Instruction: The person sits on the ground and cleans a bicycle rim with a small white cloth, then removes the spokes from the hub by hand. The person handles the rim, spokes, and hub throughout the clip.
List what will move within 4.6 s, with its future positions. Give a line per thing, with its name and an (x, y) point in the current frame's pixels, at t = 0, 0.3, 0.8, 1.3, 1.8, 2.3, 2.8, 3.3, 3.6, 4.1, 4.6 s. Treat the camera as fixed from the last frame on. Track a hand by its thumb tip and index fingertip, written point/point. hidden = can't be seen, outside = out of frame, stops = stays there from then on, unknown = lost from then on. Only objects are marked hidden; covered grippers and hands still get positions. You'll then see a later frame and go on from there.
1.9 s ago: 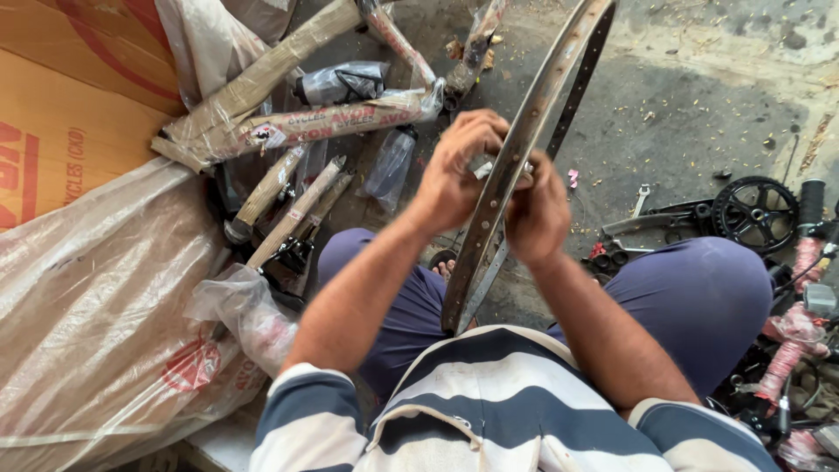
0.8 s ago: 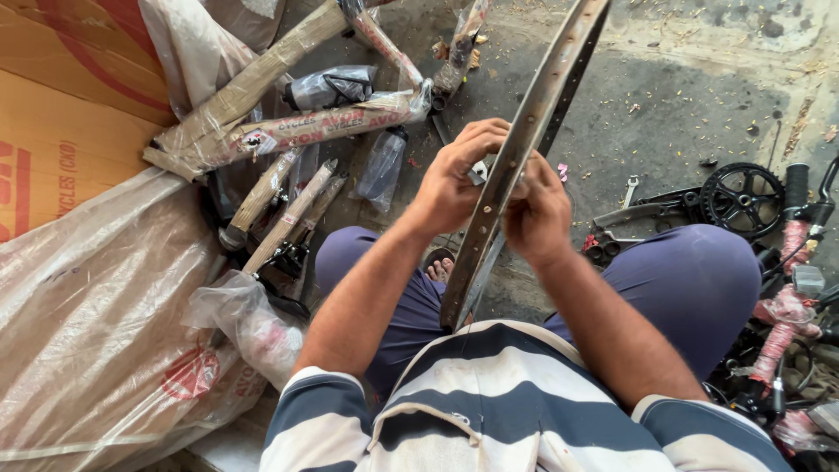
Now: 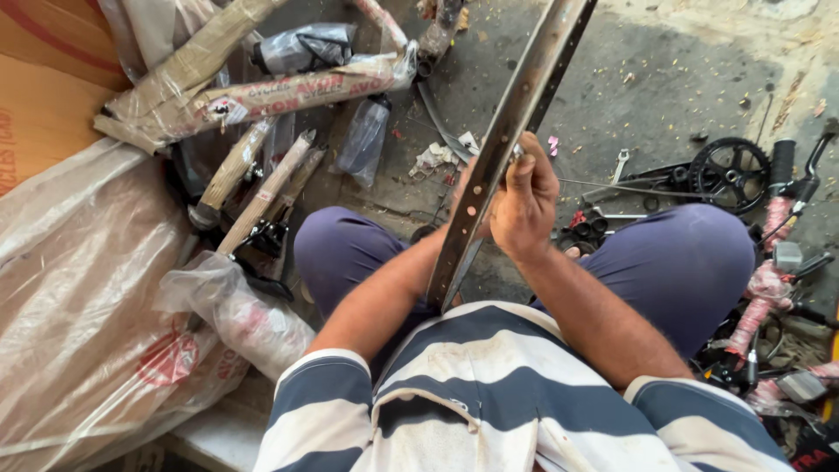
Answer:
metal bicycle rim: (499, 147) (509, 137) (512, 133) (475, 124) (502, 134) (498, 140) (504, 151) (483, 151) (513, 162) (522, 157) (532, 169)
black wheel hub with spokes: hidden hidden (501, 206) (493, 217) (495, 220) (503, 210) (504, 184) (505, 158) (503, 163) (499, 171) hidden
small silver spoke key: (516, 153) (518, 149) (520, 142) (522, 134) hidden hidden hidden hidden hidden hidden hidden
left hand: (523, 189)/(511, 165) (531, 193)/(525, 173) (508, 218)/(513, 197) (509, 230)/(514, 201) (520, 223)/(523, 185) (518, 195)/(520, 175) (506, 191)/(503, 173) (504, 180)/(510, 163) (504, 190)/(508, 155) (509, 197)/(507, 155) (511, 192)/(509, 173)
right hand: (524, 169)/(495, 155) (538, 141)/(508, 144) (503, 128)/(491, 153) (535, 149)/(528, 130) (490, 201)/(495, 183) (512, 187)/(495, 178) (504, 193)/(486, 178) (493, 209)/(477, 187) (477, 200)/(473, 219) (503, 210)/(485, 194) (495, 187)/(478, 197)

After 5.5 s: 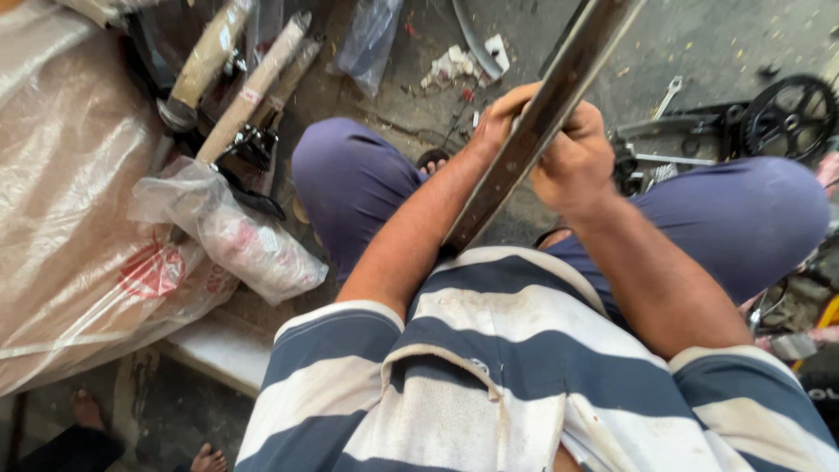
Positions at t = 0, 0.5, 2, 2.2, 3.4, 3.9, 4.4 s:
metal bicycle rim: (540, 125) (606, 80) (589, 32) (565, 35) (545, 8) (535, 20) (508, 28)
black wheel hub with spokes: hidden (533, 74) (540, 203) (532, 197) (503, 154) (501, 155) (498, 149)
small silver spoke key: hidden (548, 122) (531, 122) (532, 123) hidden hidden hidden
left hand: (547, 115)/(546, 90) (527, 83)/(532, 56) (555, 68)/(567, 39) (545, 19)/(536, 11) (537, 79)/(519, 38) (538, 94)/outside (535, 27)/outside
right hand: (531, 116)/(504, 112) (552, 167)/(550, 112) (535, 137)/(520, 86) (532, 129)/(535, 83) (516, 158)/(516, 124) (508, 158)/(511, 126) (475, 168)/(501, 130)

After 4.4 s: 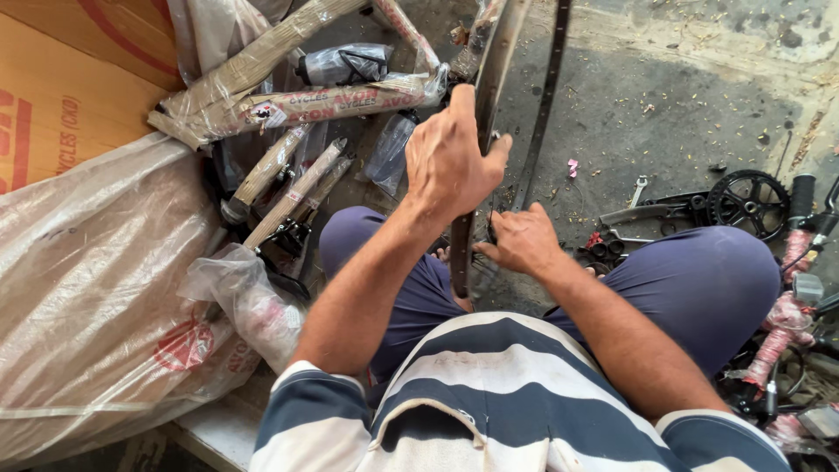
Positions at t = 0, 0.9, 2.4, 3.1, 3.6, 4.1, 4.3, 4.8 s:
metal bicycle rim: (482, 138) (492, 136) (522, 128) (505, 149) (505, 145) (507, 144) (508, 145) (531, 122)
left hand: (501, 136)/(469, 113) (521, 164)/(477, 158) (529, 183)/(498, 147) (529, 179)/(504, 133) (532, 174)/(503, 135) (533, 180)/(510, 129) (536, 181)/(506, 136) (534, 177)/(510, 136)
right hand: (476, 249)/(496, 218) (515, 164)/(488, 167) (521, 188)/(499, 171) (493, 184)/(479, 177) (509, 183)/(483, 173) (516, 181)/(502, 170) (519, 169)/(509, 181) (511, 179)/(500, 170)

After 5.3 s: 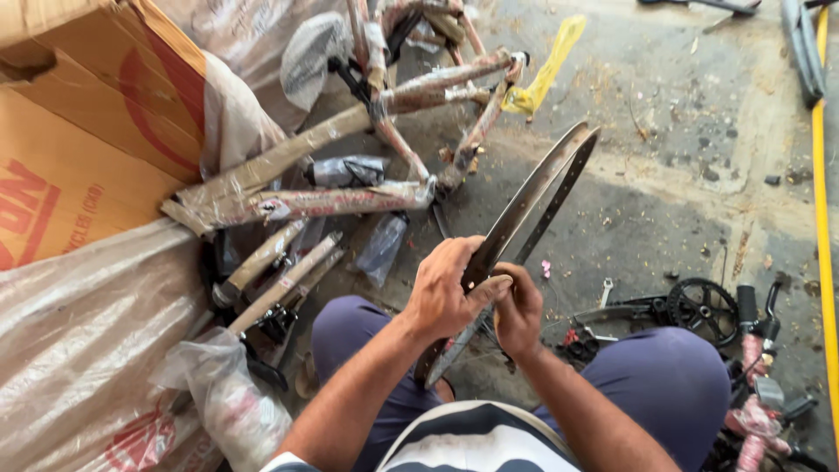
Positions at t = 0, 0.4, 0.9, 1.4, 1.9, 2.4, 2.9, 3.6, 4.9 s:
right hand: (495, 288)/(494, 276) (486, 280)/(479, 262) (498, 266)/(484, 270) (503, 292)/(484, 280) (484, 289)/(481, 269) (505, 265)/(488, 265) (494, 286)/(483, 283) (505, 277)/(484, 278) (486, 288)/(488, 272)

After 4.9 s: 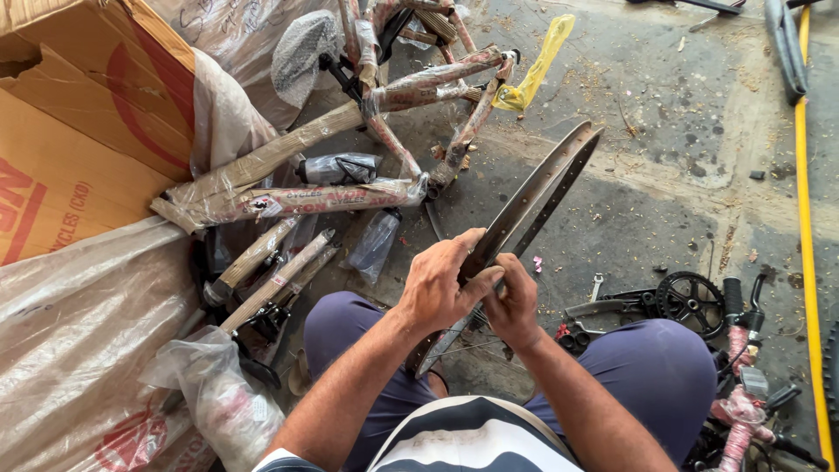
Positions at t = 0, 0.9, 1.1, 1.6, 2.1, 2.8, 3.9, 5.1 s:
metal bicycle rim: (496, 241) (499, 243) (513, 247) (509, 241) (491, 272) (494, 267) (497, 255) (516, 236)
black wheel hub with spokes: hidden hidden (497, 340) (499, 338) (500, 336) (488, 342) (488, 337) (489, 324)
left hand: (500, 272)/(482, 229) (506, 271)/(487, 234) (514, 285)/(494, 241) (514, 294)/(489, 242) (514, 304)/(496, 241) (520, 287)/(496, 244) (509, 293)/(492, 243) (486, 273)/(494, 249)
right hand: (479, 281)/(481, 266) (504, 274)/(478, 266) (496, 260)/(473, 261) (490, 284)/(482, 272) (489, 288)/(488, 270) (510, 293)/(483, 274) (508, 280)/(492, 273) (483, 275)/(481, 269)

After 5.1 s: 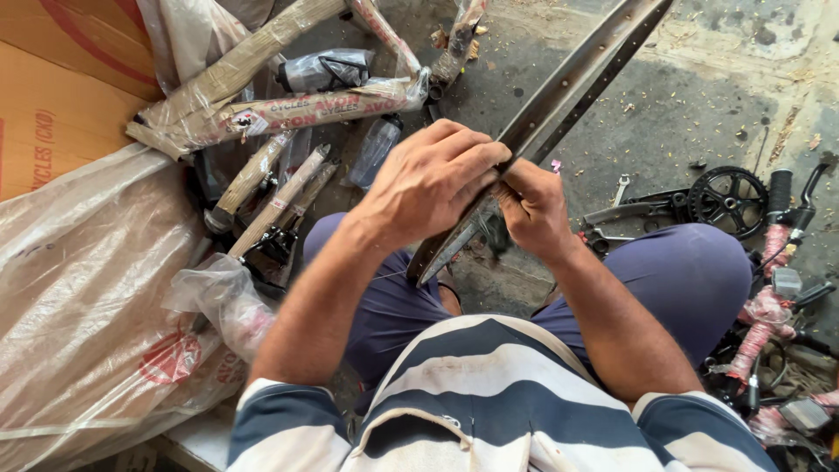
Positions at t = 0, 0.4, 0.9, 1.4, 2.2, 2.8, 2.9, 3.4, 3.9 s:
metal bicycle rim: (531, 131) (525, 141) (511, 157) (483, 197) (514, 139) (520, 133) (518, 133) (504, 153) (466, 154)
black wheel hub with spokes: (498, 236) (494, 225) (490, 211) (491, 217) (493, 226) (495, 228) (495, 228) (496, 230) (522, 238)
left hand: (494, 179)/(503, 149) (506, 173)/(468, 169) (484, 172)/(479, 163) (519, 158)/(479, 140) (499, 153)/(475, 151) (506, 167)/(485, 144) (503, 159)/(481, 156) (434, 177)/(412, 175) (482, 161)/(472, 149)
right hand: (492, 181)/(489, 174) (502, 189)/(495, 190) (508, 179)/(505, 181) (513, 180)/(500, 176) (511, 183)/(502, 178) (515, 183)/(503, 177) (510, 182)/(503, 176) (515, 178)/(489, 154) (534, 124)/(528, 122)

